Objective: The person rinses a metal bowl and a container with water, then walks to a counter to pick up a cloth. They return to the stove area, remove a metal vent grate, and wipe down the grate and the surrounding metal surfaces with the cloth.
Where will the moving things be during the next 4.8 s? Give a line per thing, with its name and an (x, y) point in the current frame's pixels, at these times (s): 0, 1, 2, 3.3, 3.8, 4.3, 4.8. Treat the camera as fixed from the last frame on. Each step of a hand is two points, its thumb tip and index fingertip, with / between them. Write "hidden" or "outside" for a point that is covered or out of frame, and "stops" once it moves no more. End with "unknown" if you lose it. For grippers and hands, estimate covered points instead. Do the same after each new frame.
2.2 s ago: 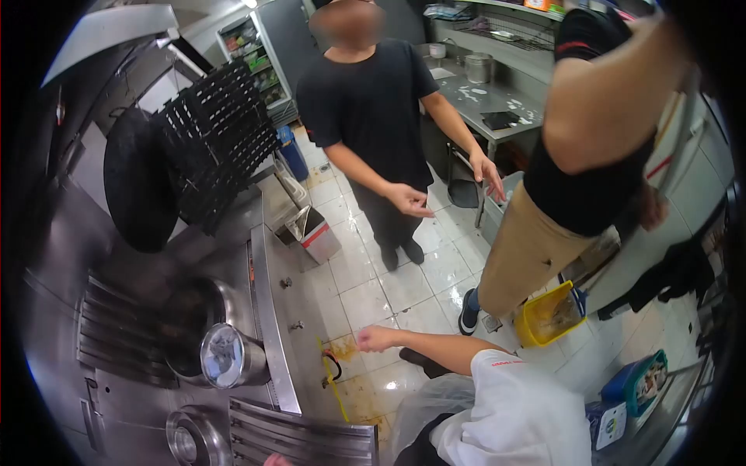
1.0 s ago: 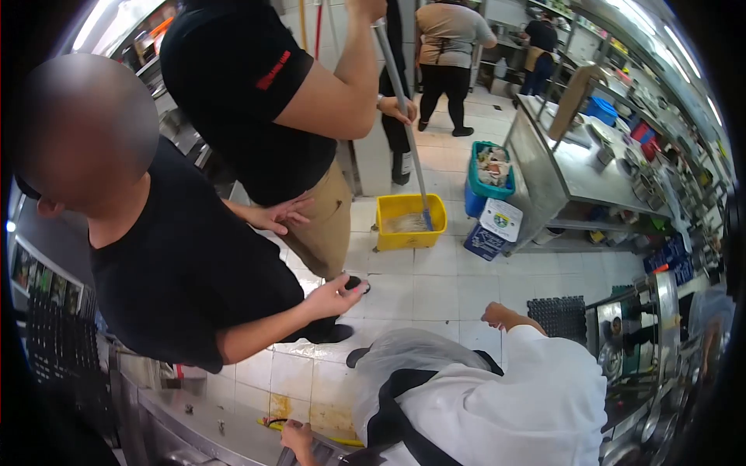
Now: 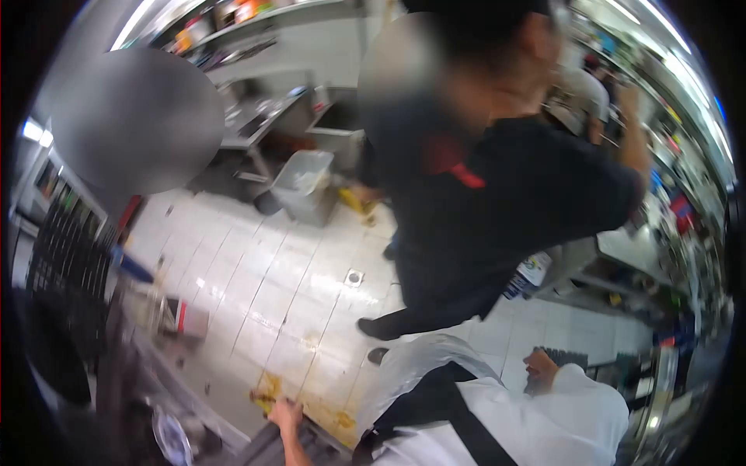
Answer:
slatted metal vent grate: (259, 450) (237, 451) hidden hidden hidden hidden hidden
left hand: (301, 403)/(290, 405) (301, 407)/(300, 416) (219, 325)/(225, 331) (229, 251)/(231, 251) (218, 224)/(219, 224) (215, 215)/(216, 219) (183, 215)/(188, 217)
right hand: (523, 360)/(525, 366) (436, 296)/(440, 298) (320, 201)/(323, 202) (253, 140)/(254, 143) (296, 149)/(297, 148) (274, 150)/(277, 150) (290, 153)/(292, 155)

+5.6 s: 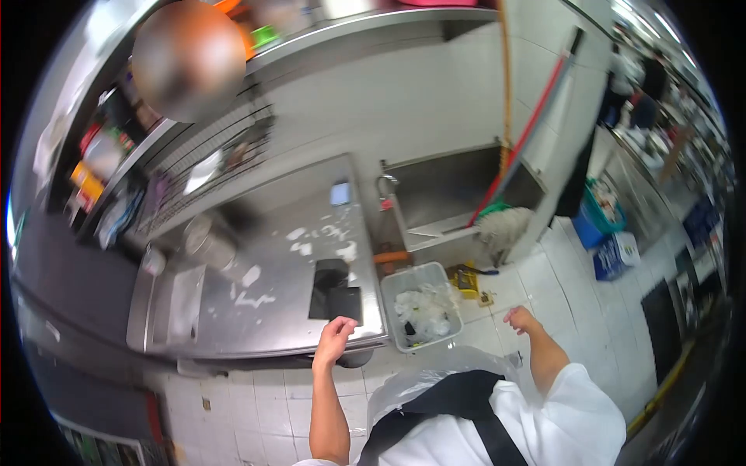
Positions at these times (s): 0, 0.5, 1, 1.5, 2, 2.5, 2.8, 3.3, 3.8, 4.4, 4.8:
left hand: (353, 323)/(355, 325) (424, 293)/(420, 297) (435, 320)/(435, 324) (427, 340)/(428, 342) (442, 304)/(442, 309) (434, 308)/(434, 312) (425, 327)/(424, 331) (502, 303)/(500, 305) (603, 361)/(597, 360) (595, 324)/(590, 326) (628, 314)/(623, 315)
right hand: (511, 321)/(505, 321) (561, 363)/(556, 366) (567, 426)/(563, 427) (591, 330)/(588, 332) (606, 345)/(605, 347) (590, 396)/(589, 396) (553, 446)/(552, 446) outside outside (588, 460)/(586, 459) (622, 434)/(620, 433)

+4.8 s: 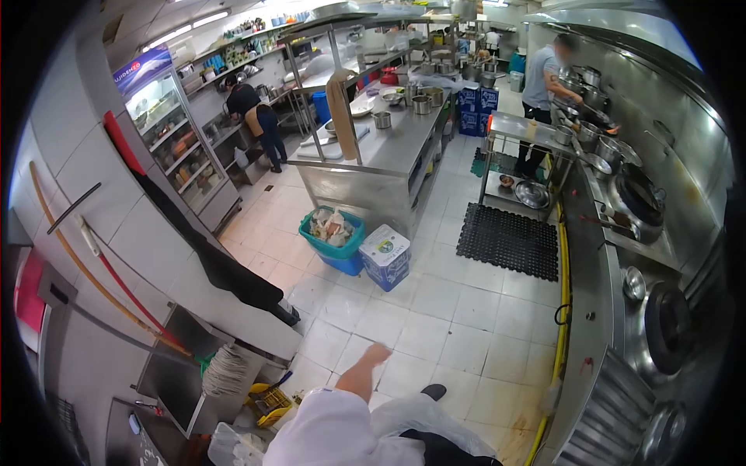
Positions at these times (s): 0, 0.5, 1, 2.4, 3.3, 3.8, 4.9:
left hand: (390, 353)/(385, 357) (442, 313)/(437, 317) (418, 312)/(416, 315) (585, 373)/(575, 381) (448, 417)/(440, 418) (532, 441)/(530, 437) (583, 401)/(594, 402)
right hand: (506, 443)/(503, 443) (532, 406)/(529, 406) outside outside unknown

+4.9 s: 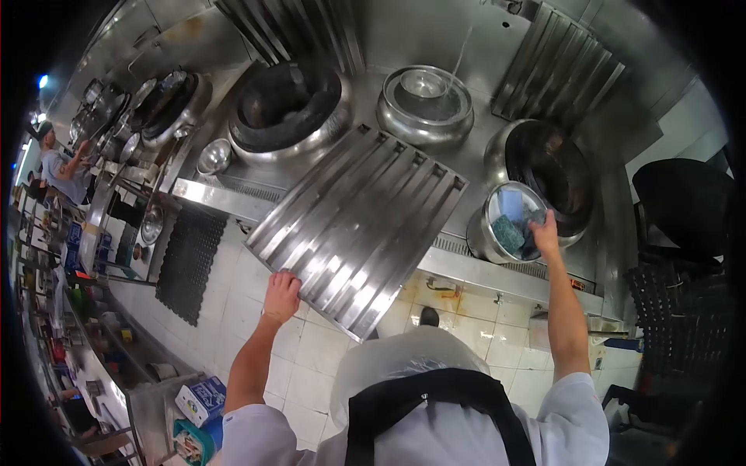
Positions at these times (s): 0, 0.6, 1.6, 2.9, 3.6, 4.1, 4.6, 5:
slatted metal vent grate: (357, 226) (369, 217) (409, 92) (351, 186) (285, 244) (327, 250) (355, 240) (378, 224)
left hand: (295, 296)/(299, 282) (310, 268)/(324, 250) (493, 30)/(448, 10) (365, 354)/(291, 355) (250, 345)/(259, 345) (262, 333)/(278, 331) (288, 303)/(300, 304) (368, 269)/(349, 258)
right hand: (531, 222)/(542, 210) (524, 249)/(525, 237) (519, 242)/(530, 230) (510, 104)/(478, 95) (161, 257)/(185, 238) (210, 272)/(225, 268) (386, 245)/(390, 241) (516, 248)/(515, 238)

